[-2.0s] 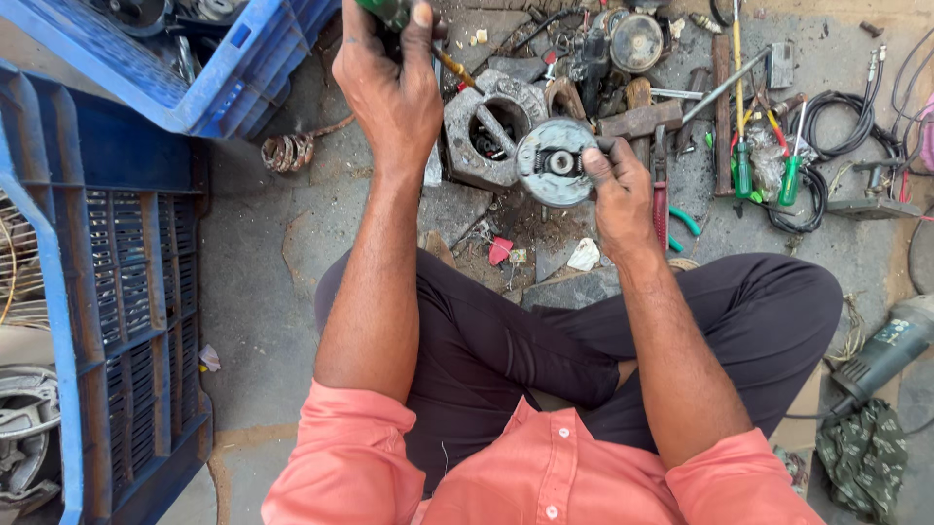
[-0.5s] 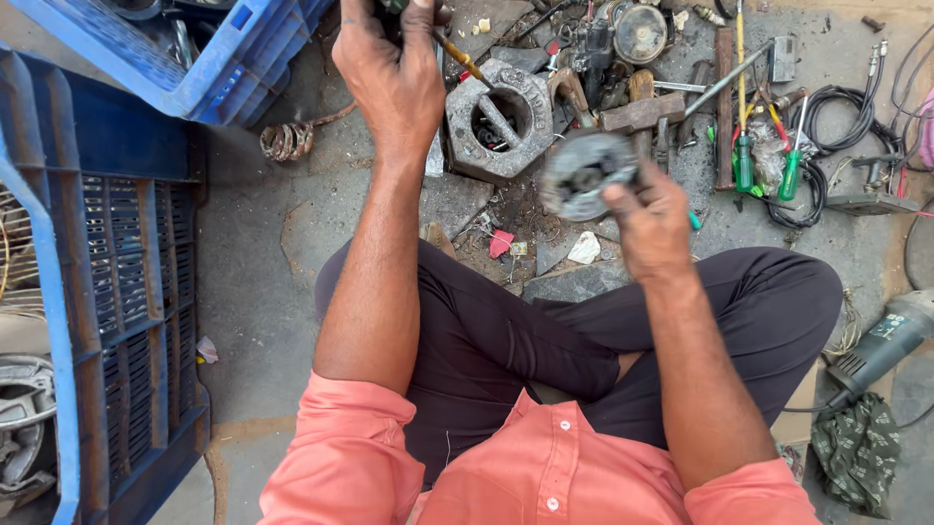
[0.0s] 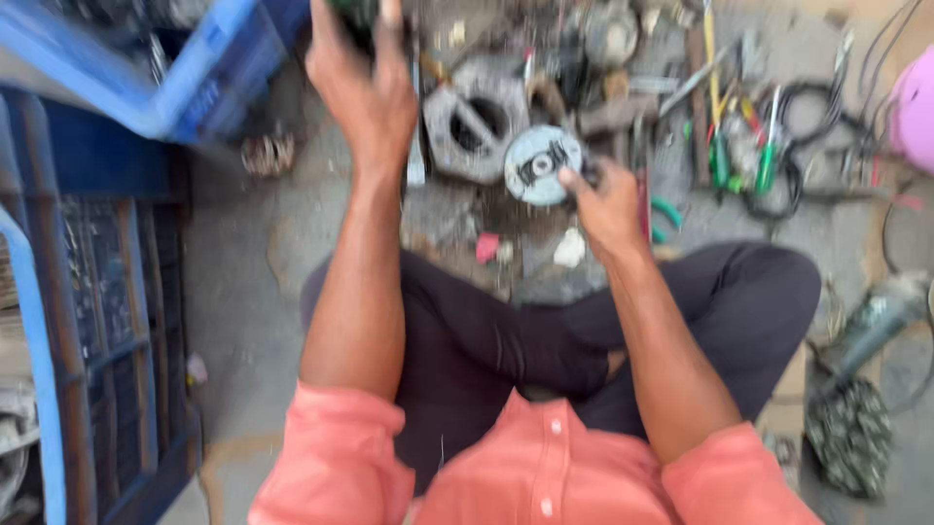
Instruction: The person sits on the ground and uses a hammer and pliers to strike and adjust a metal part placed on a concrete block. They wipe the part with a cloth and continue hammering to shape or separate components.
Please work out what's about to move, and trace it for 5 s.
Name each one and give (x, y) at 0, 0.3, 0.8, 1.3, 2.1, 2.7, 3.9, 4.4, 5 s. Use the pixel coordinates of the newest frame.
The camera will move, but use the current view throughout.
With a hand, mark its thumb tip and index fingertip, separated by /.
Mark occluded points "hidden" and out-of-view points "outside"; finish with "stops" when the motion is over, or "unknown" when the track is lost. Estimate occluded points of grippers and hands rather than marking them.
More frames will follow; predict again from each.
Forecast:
long green-handled screwdriver with yellow shaft: (420, 58) (428, 54) (437, 53) (436, 44) (441, 20) (421, 34) (494, 39) (464, 16) (429, 10)
round metal disc with center hub: (543, 165) (538, 181) (534, 176) (574, 150) (746, 102) (619, 141) (543, 183) (539, 183) (632, 38)
curved metal clutch shoe assembly: hidden hidden hidden hidden hidden hidden (533, 85) (505, 73) (486, 52)
left hand: outside outside outside outside outside outside (529, 52)/(506, 46) (495, 35)/(472, 29) (466, 16)/(444, 18)
right hand: (566, 180)/(575, 172) (557, 184)/(576, 166) (561, 176)/(542, 189) (592, 156)/(591, 170) (645, 156)/(642, 162) (605, 141)/(597, 157) (557, 183)/(574, 148) (553, 198)/(553, 164) (649, 73)/(677, 40)

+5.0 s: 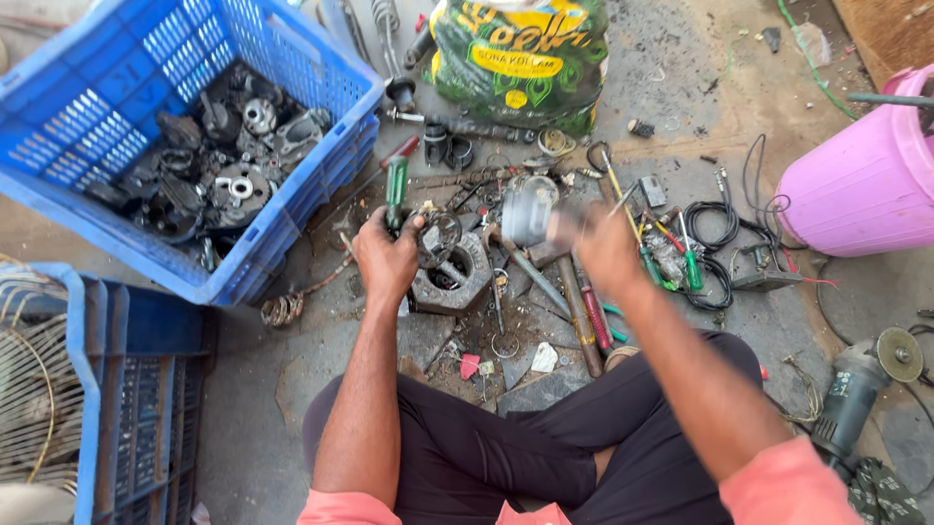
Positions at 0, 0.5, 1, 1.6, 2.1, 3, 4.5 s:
long green-handled screwdriver with yellow shaft: (394, 216) (409, 215) (420, 229) (429, 241) (437, 250) stops
curved metal clutch shoe assembly: (436, 233) (457, 233) (468, 249) (512, 234) (522, 265) (508, 316) (504, 331)
left hand: (419, 215)/(405, 218) (435, 219)/(426, 218) (454, 225)/(449, 225) (467, 216)/(449, 207) (505, 276)/(493, 285) (497, 315)/(489, 313) (499, 332)/(502, 314)
right hand: (549, 229)/(564, 206) (500, 214)/(496, 203) (491, 250)/(495, 245) (536, 240)/(537, 229) (532, 265)/(552, 235) (528, 318)/(544, 306) (516, 342)/(524, 328)

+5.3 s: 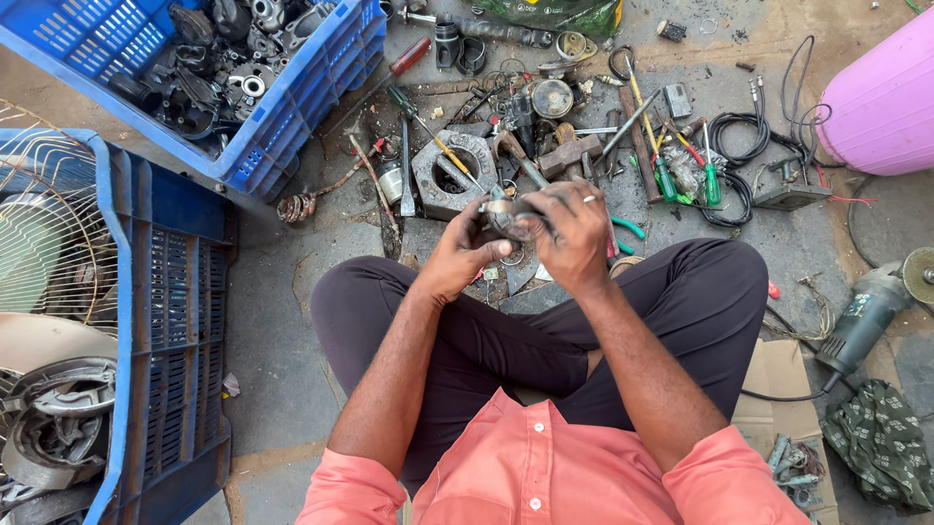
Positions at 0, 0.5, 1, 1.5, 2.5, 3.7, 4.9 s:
left hand: (507, 245)/(499, 198) (499, 224)/(503, 205) (521, 247)/(507, 205) (519, 249)/(503, 210) (512, 250)/(494, 207) (494, 221)/(498, 212) (501, 228)/(490, 225)
right hand: (514, 217)/(526, 197) (526, 208)/(533, 190) (519, 210)/(527, 193) (511, 215)/(521, 199) (519, 236)/(514, 199) (528, 232)/(529, 200) (517, 231)/(527, 229)

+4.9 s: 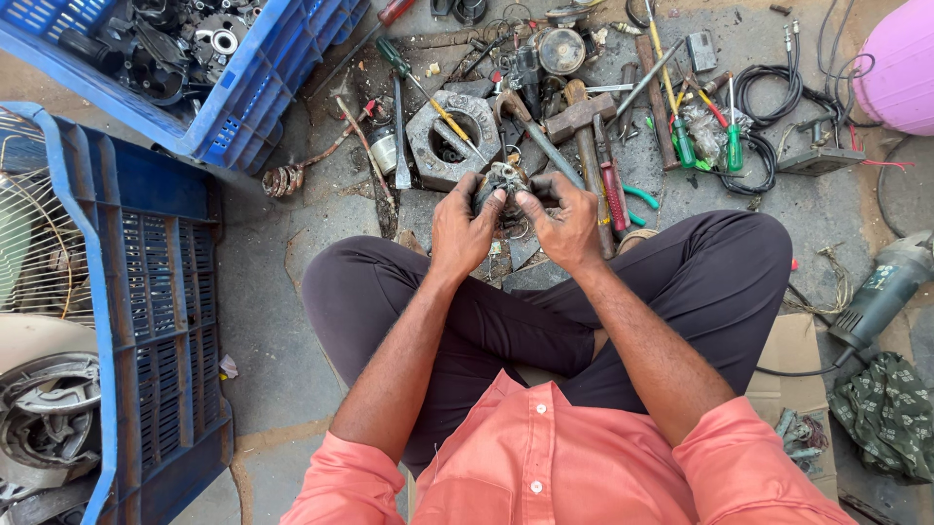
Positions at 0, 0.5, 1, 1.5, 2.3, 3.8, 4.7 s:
curved metal clutch shoe assembly: (504, 191) (504, 188) (503, 196) (501, 200) (509, 201) (512, 217) (516, 222)
left hand: (500, 193)/(488, 188) (497, 187)/(487, 185) (495, 192)/(485, 185) (496, 206)/(499, 186) (505, 196)/(506, 191) (492, 198)/(504, 201) (506, 207)/(506, 199)
right hand: (517, 195)/(528, 193) (516, 190)/(530, 192) (508, 198)/(526, 192) (508, 215)/(522, 196) (517, 212)/(534, 194) (538, 203)/(534, 187) (535, 207)/(526, 197)

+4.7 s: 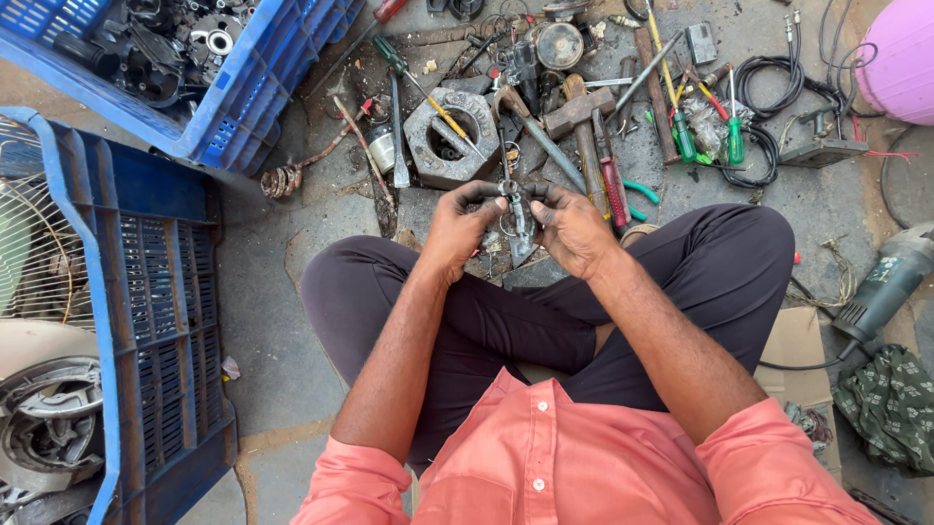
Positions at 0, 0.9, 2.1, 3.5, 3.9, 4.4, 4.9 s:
curved metal clutch shoe assembly: (515, 219) (517, 196) (482, 184) (513, 194) (514, 193) (517, 200) (508, 190)
left hand: (504, 204)/(504, 195) (493, 192)/(487, 180) (478, 186)/(473, 160) (506, 196)/(505, 172) (506, 195)/(511, 179) (509, 198)/(517, 185) (500, 193)/(503, 170)
right hand: (534, 203)/(525, 193) (542, 188)/(541, 175) (598, 106)/(598, 104) (536, 171)/(536, 165) (531, 179)/(530, 177) (538, 187)/(534, 184) (573, 193)/(560, 183)

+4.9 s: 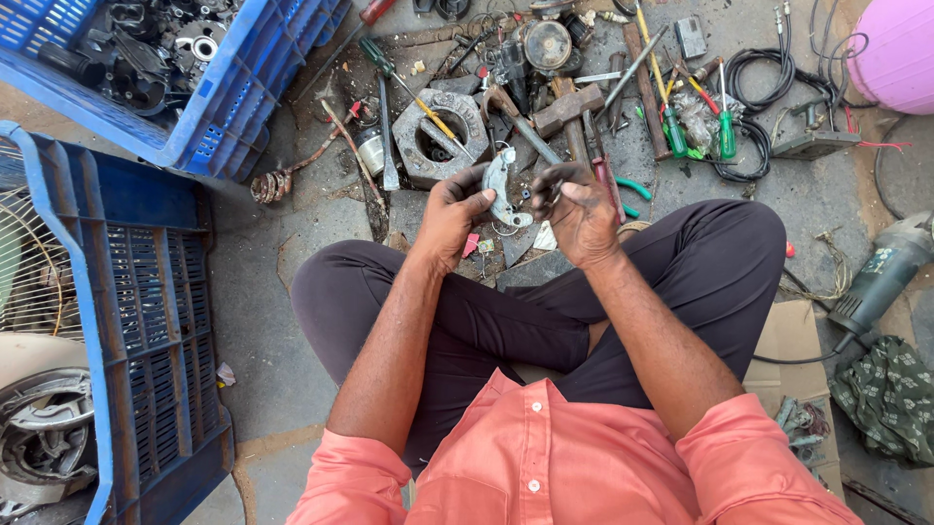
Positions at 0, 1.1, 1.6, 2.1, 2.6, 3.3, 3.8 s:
curved metal clutch shoe assembly: (501, 188) (495, 192) (461, 174) (454, 159) (471, 161) (469, 155) (464, 156)
left hand: (492, 192)/(495, 168) (487, 194)/(491, 167) (453, 178)/(448, 156) (446, 165)/(439, 139) (456, 161)/(450, 138) (454, 158)/(450, 143) (436, 163)/(435, 144)
right hand: (565, 191)/(552, 181) (541, 196)/(534, 197) (547, 156)/(537, 161) outside (512, 170)/(509, 157) (500, 179)/(494, 181) (491, 176)/(499, 171)

